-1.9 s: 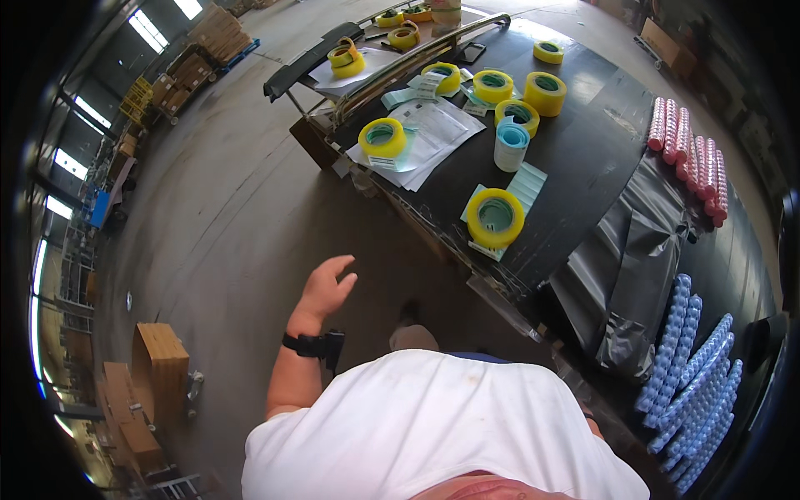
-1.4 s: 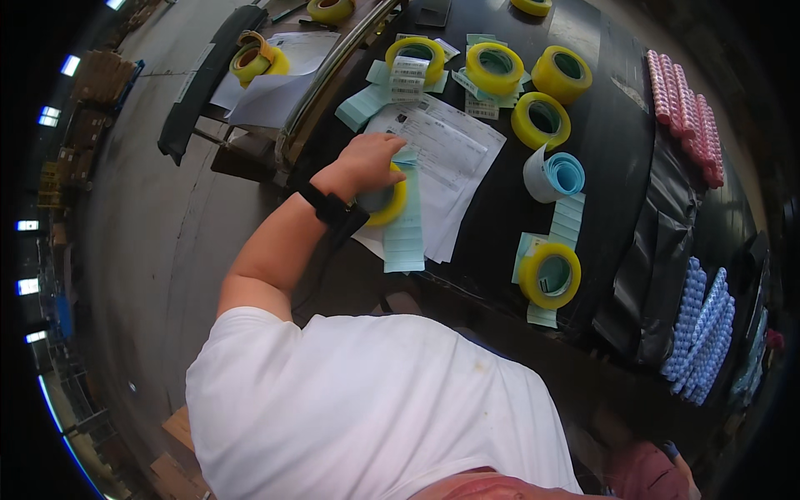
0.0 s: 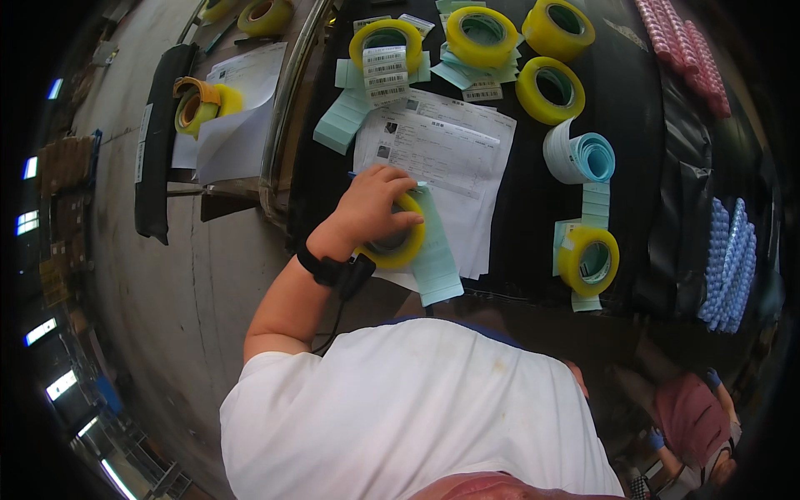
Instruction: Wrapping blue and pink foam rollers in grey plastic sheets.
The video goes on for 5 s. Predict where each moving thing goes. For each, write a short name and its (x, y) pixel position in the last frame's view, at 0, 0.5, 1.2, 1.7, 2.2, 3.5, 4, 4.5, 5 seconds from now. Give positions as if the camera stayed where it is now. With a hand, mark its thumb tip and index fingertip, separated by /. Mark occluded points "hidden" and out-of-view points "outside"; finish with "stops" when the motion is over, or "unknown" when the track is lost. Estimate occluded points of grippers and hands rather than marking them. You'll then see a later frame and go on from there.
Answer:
blue foam roller: (715, 256) (715, 256) (715, 256) (715, 256) (715, 256) (715, 256) (687, 250) (702, 259) (706, 256)
grey wrapped package: (688, 237) (688, 237) (688, 237) (688, 237) (688, 237) (688, 237) (688, 237) (688, 237) (669, 210)
left hand: (412, 219)/(413, 184) (412, 210)/(412, 171) (597, 302)/(622, 275) (731, 312)/(733, 277) (728, 243)/(732, 223) (722, 254)/(719, 216) (681, 245)/(673, 211) (681, 283)/(691, 252) (644, 264)/(658, 242)
right hand: (558, 362)/(559, 358) (561, 365)/(563, 361) (587, 374)/(584, 371) (646, 374)/(648, 366) (698, 343)/(714, 329) (705, 302)/(718, 285) (703, 306)/(719, 294) (681, 299)/(695, 273) (681, 294)/(699, 268)

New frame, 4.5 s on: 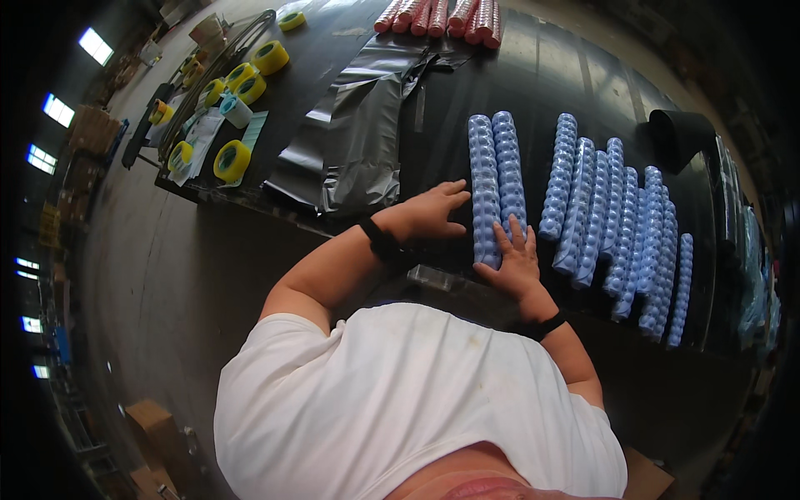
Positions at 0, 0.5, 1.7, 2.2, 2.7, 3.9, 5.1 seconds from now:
blue foam roller: (484, 190) (496, 187) (496, 299) hidden hidden (467, 228) (384, 170)
blue foam roller: (510, 179) (523, 178) (534, 271) hidden hidden (484, 227) (484, 165)
grey wrapped package: (364, 145) (376, 134) (532, 141) (524, 146) (534, 149) stops
grey plastic bag: (316, 131) (316, 131) (316, 131) (316, 131) (316, 131) (370, 104) (309, 126)
left hand: (447, 227)/(452, 182) (380, 212)/(392, 181) (535, 198)/(542, 161) (499, 175)/(502, 143) (314, 200)/(318, 165) (337, 173)/(336, 160) (298, 192)/(304, 190)
right hand: (484, 270)/(502, 228) (482, 263)/(515, 222) (528, 397)/(528, 356) unknown

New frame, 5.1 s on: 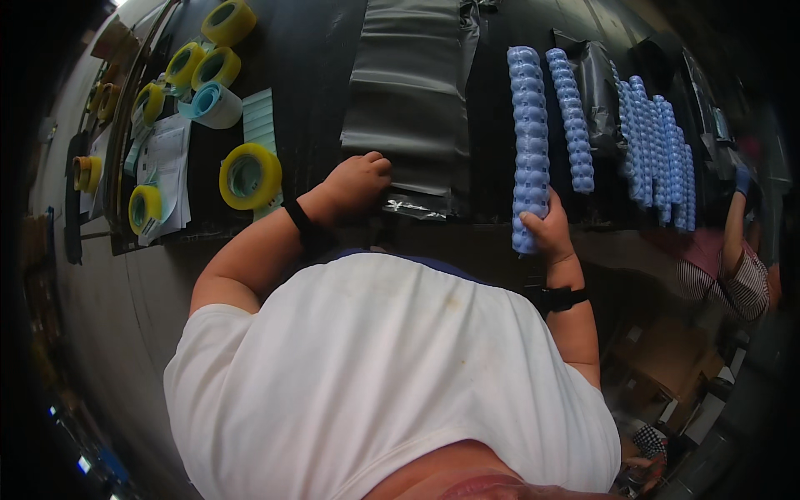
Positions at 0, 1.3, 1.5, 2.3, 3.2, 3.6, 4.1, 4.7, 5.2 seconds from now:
blue foam roller: (530, 147) (445, 239) (450, 215) hidden hidden hidden hidden hidden hidden
grey plastic bag: (410, 100) (425, 65) (442, 81) (499, 124) (511, 159) (577, 210) (534, 124) (533, 131) (522, 110)
left hand: (377, 187)/(383, 182) (392, 169)/(392, 146) (423, 193)/(421, 174) (454, 246)/(453, 224) (478, 293)/(487, 278) (562, 152)/(555, 135) (500, 102)/(475, 68) (521, 79)/(519, 54) (526, 51)/(504, 44)
right hand: (519, 224)/(526, 188) (467, 287)/(451, 252) (447, 232)/(459, 198) (526, 218)/(540, 201) (544, 289)/(533, 272) (554, 328)/(564, 301) (551, 208)/(546, 209) (540, 228)/(539, 219) (532, 232)/(531, 224)

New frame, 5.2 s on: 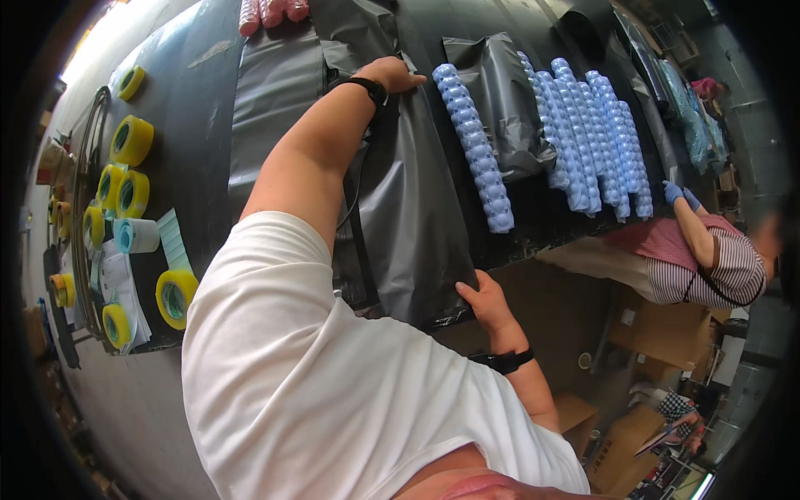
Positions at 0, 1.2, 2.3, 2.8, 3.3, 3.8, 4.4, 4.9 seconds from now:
grey plastic bag: (406, 169) (388, 131) (422, 187) (423, 200) (420, 199) (410, 194) stops
left hand: (424, 81)/(402, 79) (362, 46)/(330, 35) (382, 205)/(421, 181) (384, 243)/(419, 227) (349, 108)/(365, 95) (324, 117)/(334, 115) (439, 254)/(440, 208) (436, 251)/(446, 208)
right hand: (459, 286)/(459, 274) (399, 111)/(403, 91) (477, 164)/(476, 146) (466, 227)/(464, 212) (471, 248)/(470, 239) (473, 244)/(468, 235) (470, 268)/(476, 257) (463, 247)/(463, 231)

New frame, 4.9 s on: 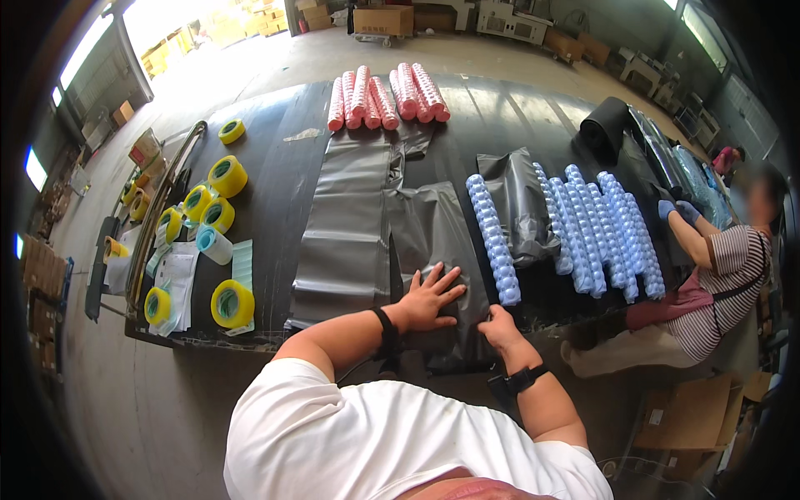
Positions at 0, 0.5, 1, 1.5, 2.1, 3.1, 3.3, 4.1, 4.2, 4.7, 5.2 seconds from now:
grey plastic bag: (438, 269) (438, 259) (437, 249) (442, 260) (442, 261) (448, 263) (440, 261) (435, 263) (436, 261) (433, 239) (433, 232)
left hand: (453, 315)/(464, 279) (420, 338)/(437, 308) (417, 344)/(440, 339) (414, 348)/(430, 346) (413, 344)/(429, 336) (409, 340)/(417, 336) (404, 343)/(408, 338) (412, 338)/(432, 324) (411, 337)/(430, 322) (410, 296)/(402, 288) (421, 302)/(425, 282)
right hand: (478, 318)/(480, 306) (481, 305)/(490, 288) (492, 304)/(496, 294) (493, 310)/(492, 306) (429, 358)/(427, 348) (458, 373)/(466, 369) (552, 370)/(554, 371) (488, 326)/(464, 322) (485, 324)/(466, 320) (476, 280)/(483, 296) (469, 279)/(466, 272)

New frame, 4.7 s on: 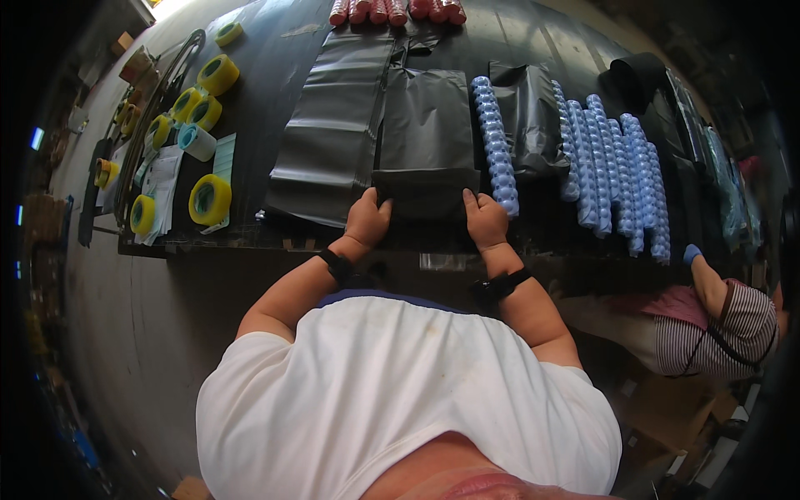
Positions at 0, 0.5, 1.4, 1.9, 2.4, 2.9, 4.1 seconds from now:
blue foam roller: (496, 144) (496, 144) (543, 160) (531, 191) (551, 234) (418, 222) (367, 253)
grey plastic bag: (428, 144) (430, 137) (477, 120) (490, 132) stops
grey plastic bag: (329, 125) (329, 125) (329, 125) (329, 125) (329, 125) (337, 139) (349, 117)
left hand: (394, 201)/(387, 192) (407, 210)/(414, 189) (518, 166)/(505, 133) (488, 137)/(489, 124) (369, 149)/(372, 143) (304, 214)/(313, 199) (338, 197)/(330, 162)
right hand: (468, 194)/(474, 212) (461, 191)/(459, 183) (524, 236)/(558, 218) (504, 261)/(536, 240) (527, 300)/(552, 275) (443, 295)/(458, 255) (407, 297)/(403, 277)

